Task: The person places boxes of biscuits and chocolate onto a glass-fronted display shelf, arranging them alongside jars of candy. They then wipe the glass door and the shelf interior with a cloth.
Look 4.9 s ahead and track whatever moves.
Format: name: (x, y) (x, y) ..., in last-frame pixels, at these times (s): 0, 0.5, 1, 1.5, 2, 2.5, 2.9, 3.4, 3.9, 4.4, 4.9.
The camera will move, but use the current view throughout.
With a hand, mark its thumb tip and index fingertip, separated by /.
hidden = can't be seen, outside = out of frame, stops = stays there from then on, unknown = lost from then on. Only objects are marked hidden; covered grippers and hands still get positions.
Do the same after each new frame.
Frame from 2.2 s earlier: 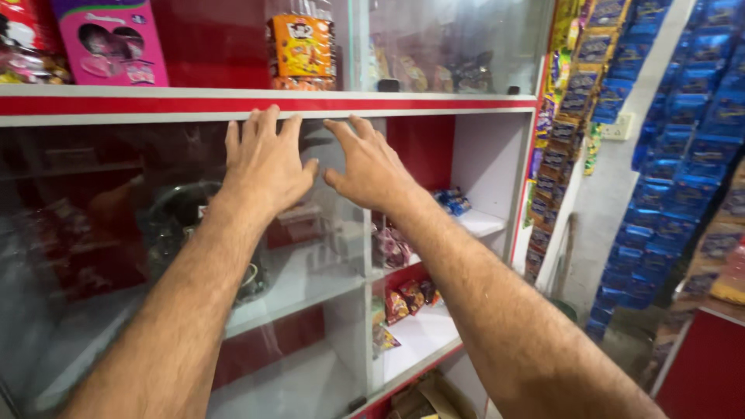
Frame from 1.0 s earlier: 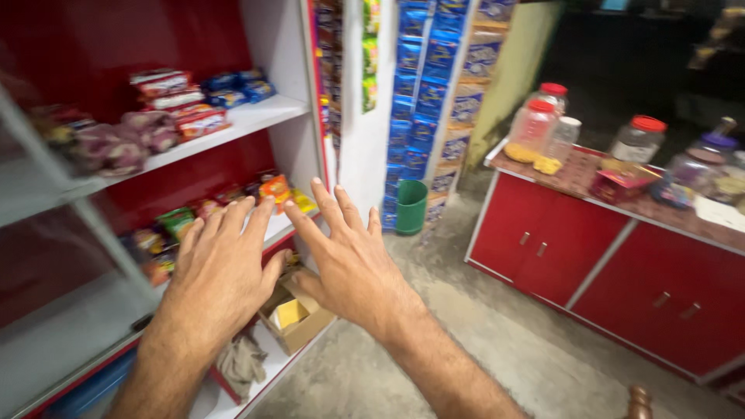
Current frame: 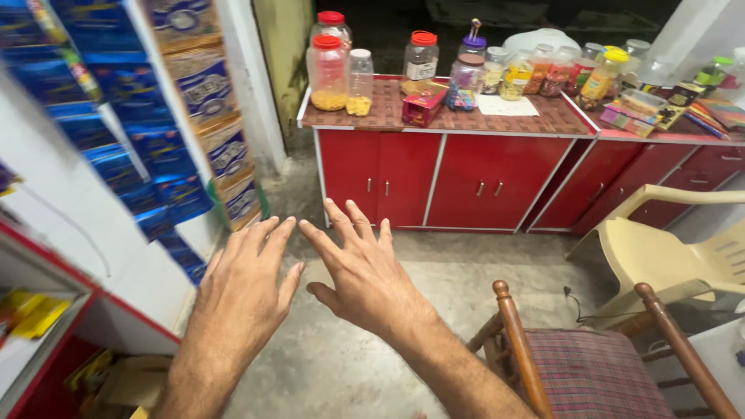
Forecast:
brown and yellow Choco Blitz Dark chocolate box: (678, 107) (678, 107) (678, 107) (678, 107) (678, 107) (678, 107) (678, 107) (678, 107) (684, 106) (682, 110) outside
left hand: (300, 271)/(288, 215) (398, 150)/(392, 110) (457, 98)/(458, 72) (503, 57)/(510, 36) (575, 54)/(584, 39) (629, 59)/(638, 46) (667, 58)/(673, 47) (695, 78)/(697, 66) (692, 84)/(682, 84) (687, 90)/(678, 91) outside
right hand: (313, 294)/(305, 223) (406, 171)/(404, 119) (462, 118)/(465, 76) (506, 75)/(516, 41) (579, 68)/(594, 40) (631, 67)/(649, 47) (664, 65)/(686, 46) (699, 75)/(718, 57) (693, 89)/(707, 76) (692, 89)/(709, 78) outside

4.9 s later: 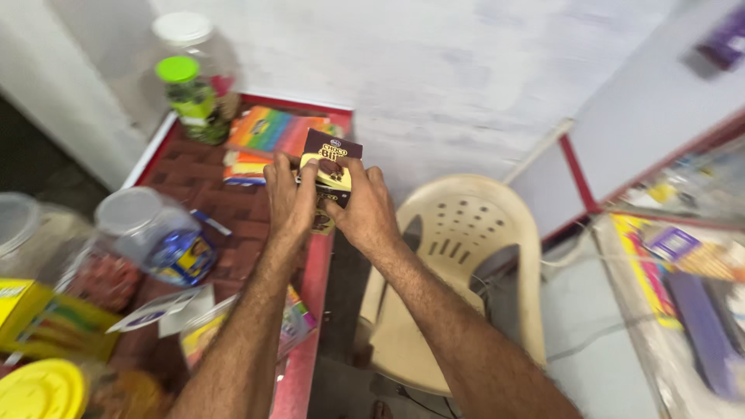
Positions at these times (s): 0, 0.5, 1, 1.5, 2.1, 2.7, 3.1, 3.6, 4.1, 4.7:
brown and yellow Choco Blitz Dark chocolate box: (328, 179) (479, 221) (726, 409) outside hidden hidden hidden hidden hidden hidden
left hand: (312, 163)/(296, 163) (483, 184)/(483, 178) outside outside unknown
right hand: (326, 206)/(342, 162) (489, 243)/(538, 197) outside outside unknown

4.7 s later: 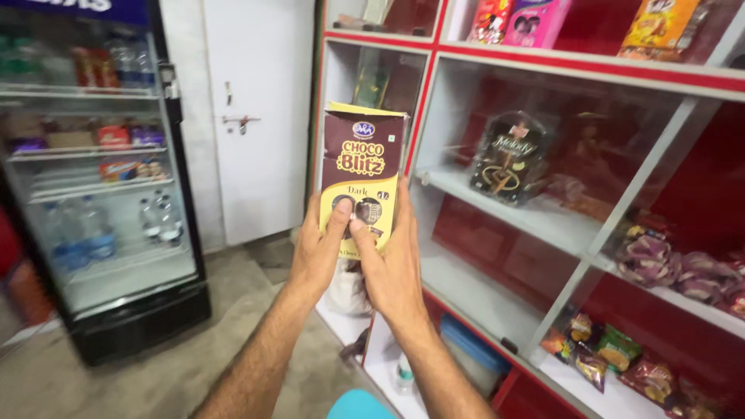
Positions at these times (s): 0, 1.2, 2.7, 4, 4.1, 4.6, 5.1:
brown and yellow Choco Blitz Dark chocolate box: (361, 178) (560, 3) (605, 1) outside outside outside (584, 5)
left hand: (342, 205)/(342, 193) (529, 24)/(537, 19) (557, 34)/(560, 30) (541, 40)/outside (540, 40)/outside (535, 38)/(516, 4) (513, 65)/(515, 38)
right hand: (357, 223)/(405, 181) (529, 37)/(576, 2) (589, 38)/outside (568, 32)/(566, 28) (566, 34)/(566, 28) (559, 28)/(560, 27) (526, 61)/(551, 35)

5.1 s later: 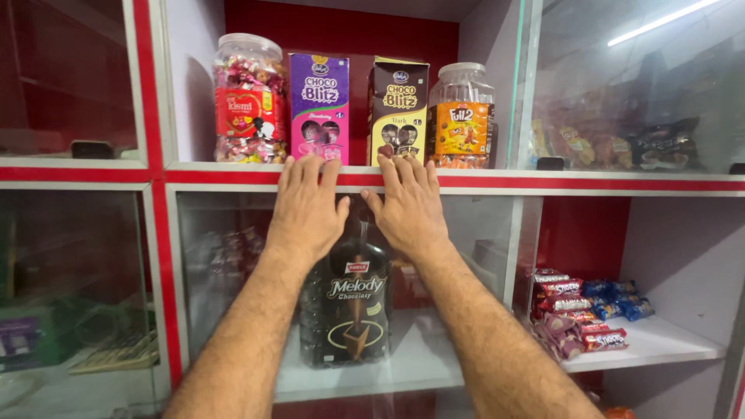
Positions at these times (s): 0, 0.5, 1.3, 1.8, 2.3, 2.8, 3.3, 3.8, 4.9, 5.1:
left hand: (347, 200)/(335, 162) (346, 266)/(340, 210) (353, 342)/(346, 303) (467, 417)/(461, 376) outside outside outside unknown
right hand: (365, 193)/(385, 156) (358, 265)/(363, 204) (367, 344)/(368, 287) outside/(490, 358) outside outside unknown

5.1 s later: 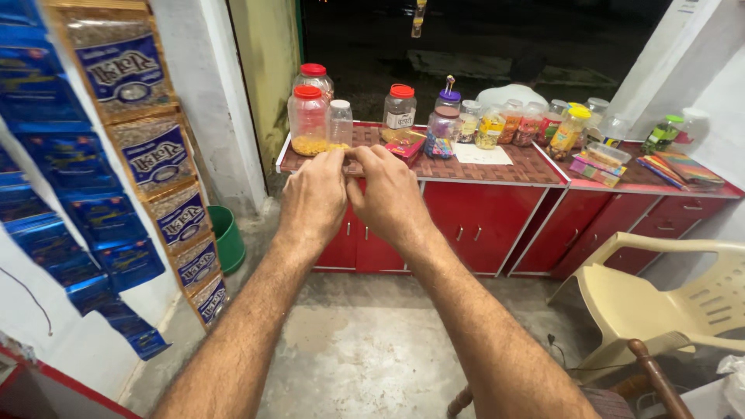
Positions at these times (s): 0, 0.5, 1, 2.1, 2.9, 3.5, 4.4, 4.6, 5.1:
left hand: (340, 166)/(340, 163) (376, 126)/(371, 130) (425, 111)/(420, 112) (510, 103)/(511, 100) (651, 154)/(651, 152) (649, 170)/(664, 170) (622, 137)/(630, 133) (618, 134)/(625, 132) (610, 126)/(616, 124)
right hand: (352, 177)/(350, 153) (382, 134)/(381, 116) (431, 118)/(428, 98) (515, 105)/(518, 92) (642, 161)/(665, 147) (634, 162)/(675, 149) (612, 139)/(637, 120) (608, 138)/(634, 118) (601, 131)/(623, 113)

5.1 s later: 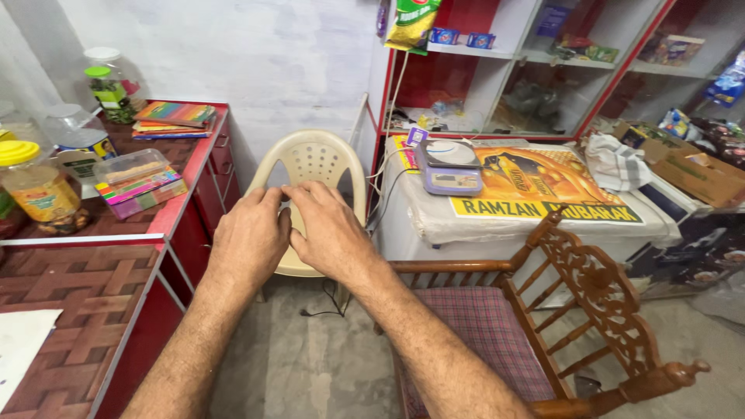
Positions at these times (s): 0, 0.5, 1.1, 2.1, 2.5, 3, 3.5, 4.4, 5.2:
left hand: (286, 212)/(277, 200) (294, 210)/(284, 197) (366, 203)/(364, 193) (645, 245)/(638, 236) (726, 269)/(723, 261) outside outside outside unknown
right hand: (295, 231)/(286, 186) (301, 225)/(291, 185) (380, 213)/(376, 183) (662, 255)/(669, 232) (741, 282)/outside outside outside outside unknown

